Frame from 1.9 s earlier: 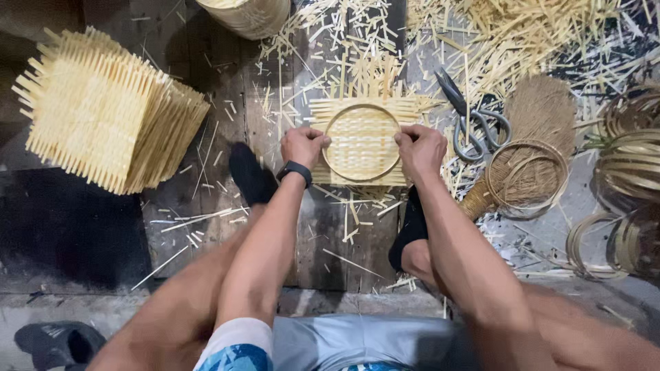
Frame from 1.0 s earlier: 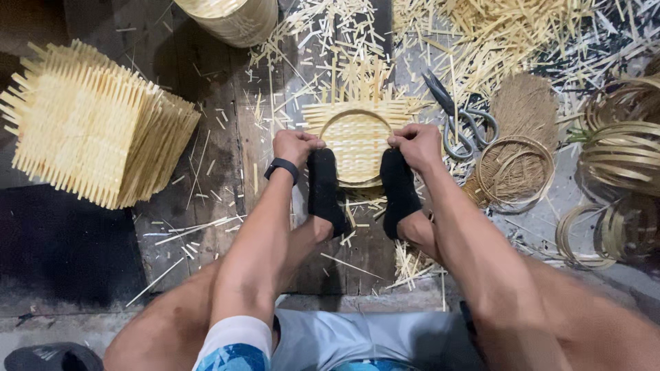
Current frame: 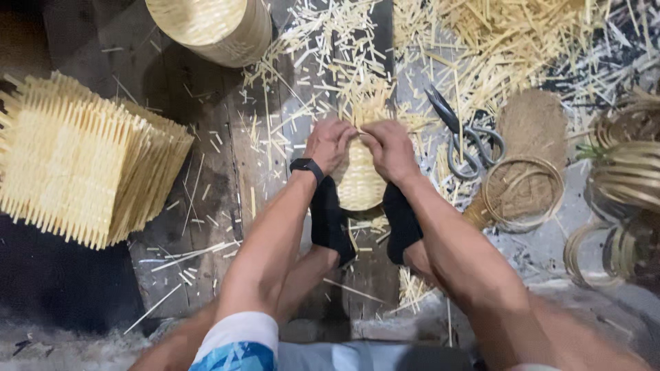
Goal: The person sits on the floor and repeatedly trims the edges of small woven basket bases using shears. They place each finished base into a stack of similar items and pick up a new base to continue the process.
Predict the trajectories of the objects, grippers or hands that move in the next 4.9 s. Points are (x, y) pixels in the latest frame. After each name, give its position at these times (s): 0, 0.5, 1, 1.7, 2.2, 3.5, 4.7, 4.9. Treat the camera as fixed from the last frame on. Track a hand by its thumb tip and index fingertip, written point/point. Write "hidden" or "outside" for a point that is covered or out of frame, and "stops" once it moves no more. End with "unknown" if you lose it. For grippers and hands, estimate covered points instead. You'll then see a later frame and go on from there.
woven bamboo basket base: (358, 175) (351, 174) (353, 177) (358, 178) (364, 188) (366, 162) stops
large metal shears: (464, 136) (464, 136) (464, 136) (464, 136) (464, 136) (453, 155) (421, 157) (423, 155)
round wooden mold with block handle: hidden hidden hidden hidden (366, 185) (369, 161) stops
left hand: (352, 133)/(350, 132) (350, 132)/(343, 137) (340, 132)/(321, 121) (355, 154)/(346, 129) (342, 218)/(349, 212) (373, 190)/(362, 146) (371, 193)/(377, 152) (359, 189)/(377, 155)
right hand: (366, 141)/(371, 136) (369, 128)/(371, 139) (350, 121)/(354, 129) (422, 108)/(429, 108) (408, 196)/(413, 169) (448, 181)/(456, 175) (430, 167)/(448, 162) (432, 161)/(443, 154)

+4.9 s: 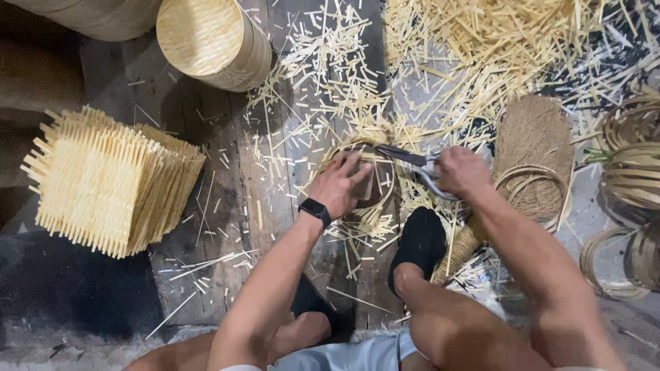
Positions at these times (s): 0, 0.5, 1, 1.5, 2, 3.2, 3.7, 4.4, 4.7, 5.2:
large metal shears: (421, 164) (419, 163) (414, 164) (412, 159) (409, 160) (416, 164) (414, 165) (458, 151) stops
round wooden mold with block handle: (362, 176) (358, 176) (360, 177) (359, 177) (358, 173) (365, 176) (362, 179) (357, 187) (363, 189) (366, 190)
left hand: (355, 200)/(369, 166) (361, 202)/(353, 162) (357, 195)/(362, 159) (354, 193)/(369, 162) (368, 199)/(356, 153) (360, 203)/(368, 160) (371, 207)/(369, 166) (351, 173)/(338, 153) (348, 164)/(343, 159) (340, 172)/(332, 171)
right hand: (429, 170)/(441, 163) (425, 170)/(441, 161) (416, 176)/(439, 169) (420, 168)/(442, 154) (426, 169)/(441, 164) (429, 170)/(443, 169) (425, 173)/(437, 169) (446, 167)/(479, 159) (401, 177)/(409, 174) (394, 190)/(395, 193)

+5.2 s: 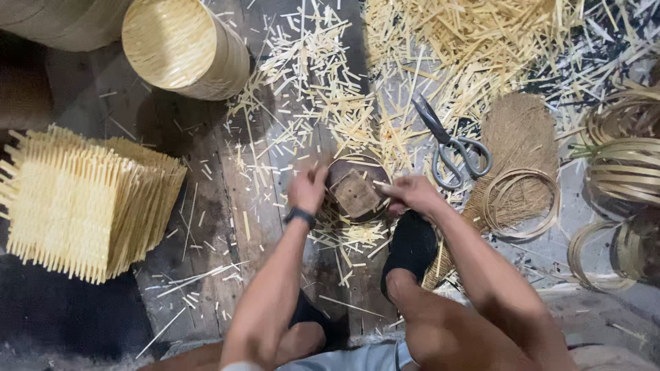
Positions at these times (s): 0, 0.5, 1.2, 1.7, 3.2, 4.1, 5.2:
woven bamboo basket base: hidden hidden (346, 183) (333, 187) (159, 30) stops
thin bamboo hoop: hidden hidden (347, 183) (333, 187) hidden hidden hidden
round wooden mold with block handle: (357, 190) (356, 188) (360, 188) (411, 185) (373, 189) (333, 179) (333, 179)
woven bamboo basket base: hidden hidden hidden hidden hidden outside (117, 158)
left hand: (329, 172)/(321, 171) (327, 191)/(324, 192) (337, 203)/(331, 186) (302, 162)/(307, 186) (299, 150)/(291, 132) (30, 209)/(27, 203) (198, 207)/(171, 188)
right hand: (385, 188)/(387, 191) (387, 195)/(388, 198) (371, 202)/(388, 181) (429, 184)/(420, 169) (399, 191)/(385, 168) (379, 191)/(376, 199) (395, 174)/(381, 179)

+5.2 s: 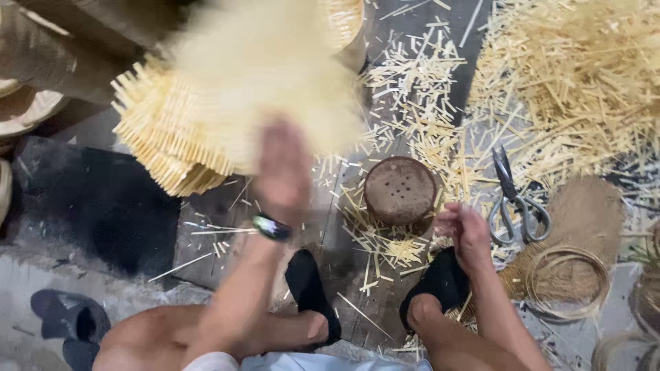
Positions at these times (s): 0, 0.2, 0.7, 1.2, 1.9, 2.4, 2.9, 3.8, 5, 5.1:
woven bamboo basket base: (284, 93) (408, 193) (404, 190) (403, 183) (413, 186) stops
thin bamboo hoop: hidden hidden hidden (580, 279) (642, 293) (564, 249) (439, 332) (424, 216) (408, 185) (409, 182)
square woven bamboo mat: (191, 113) (211, 101) stops
left hand: (301, 162)/(292, 137) (392, 233)/(413, 215) (370, 186)/(365, 179) (373, 182)/(362, 167) (379, 163)/(361, 139) (540, 243)/(550, 246) (425, 185)/(429, 247) (396, 150)/(391, 166) (372, 175)/(366, 166) (373, 175)/(367, 163)
right hand: (464, 206)/(446, 206) (450, 197)/(445, 191) (438, 199)/(444, 192) (568, 244)/(577, 246) (659, 279)/outside (558, 298)/(606, 270) (434, 278)/(439, 267) (498, 185)/(478, 210) (449, 190)/(455, 184) (449, 190)/(455, 184)

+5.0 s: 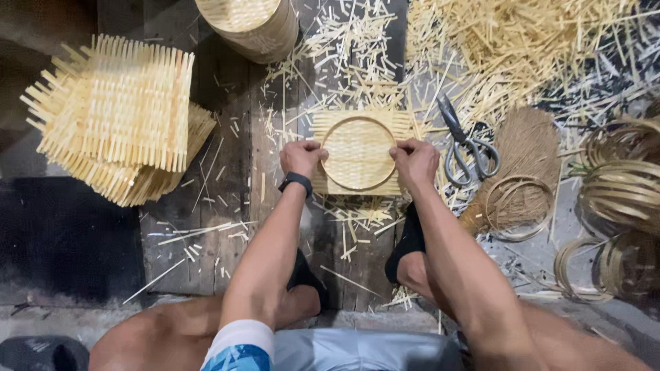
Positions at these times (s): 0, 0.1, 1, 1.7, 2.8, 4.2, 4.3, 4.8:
woven bamboo basket base: (360, 153) (360, 153) (360, 153) (374, 149) (360, 147) (362, 156) (359, 150) (373, 152)
left hand: (324, 153)/(317, 145) (325, 152)/(317, 143) (328, 159)/(321, 153) (363, 121)/(366, 118) (325, 118)/(323, 120) (303, 176)/(305, 169) (296, 170)/(297, 163) (376, 166)/(341, 148)
right hand: (394, 150)/(399, 144) (395, 150)/(399, 144) (396, 152)/(401, 148) (359, 188)/(358, 199) (340, 110)/(351, 115) (348, 185)/(339, 148) (345, 179)/(346, 141) (416, 152)/(434, 135)

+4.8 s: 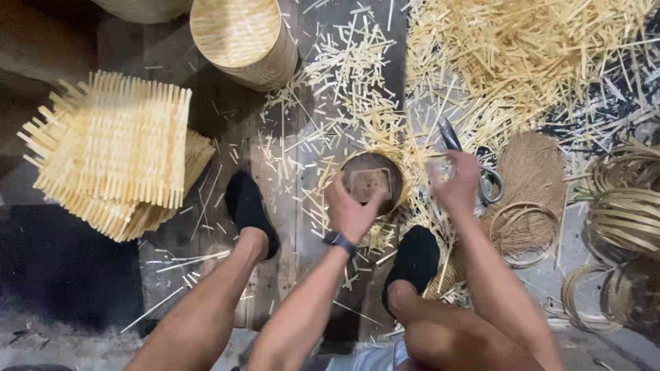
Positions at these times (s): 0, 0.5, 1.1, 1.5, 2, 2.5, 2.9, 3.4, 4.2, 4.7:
large metal shears: (466, 160) (464, 188) (434, 181) (436, 178) (432, 178) (422, 175) (422, 175) (422, 175) (415, 172) (426, 178)
left hand: (378, 192)/(342, 172) (394, 203)/(370, 164) (391, 202)/(379, 163) (383, 210)/(389, 171) (381, 210)/(384, 170) (387, 209)/(392, 176) (379, 213)/(395, 186) (388, 205)/(374, 163) (393, 196)/(379, 162) (386, 214)/(395, 178)
right hand: (421, 174)/(441, 156) (451, 203)/(464, 205) (440, 189)/(453, 186) (437, 188)/(456, 182) (433, 186)/(455, 179) (435, 187)/(453, 179) (432, 186)/(451, 181) (437, 187)/(449, 167) (427, 183)/(445, 175) (437, 184)/(453, 183)

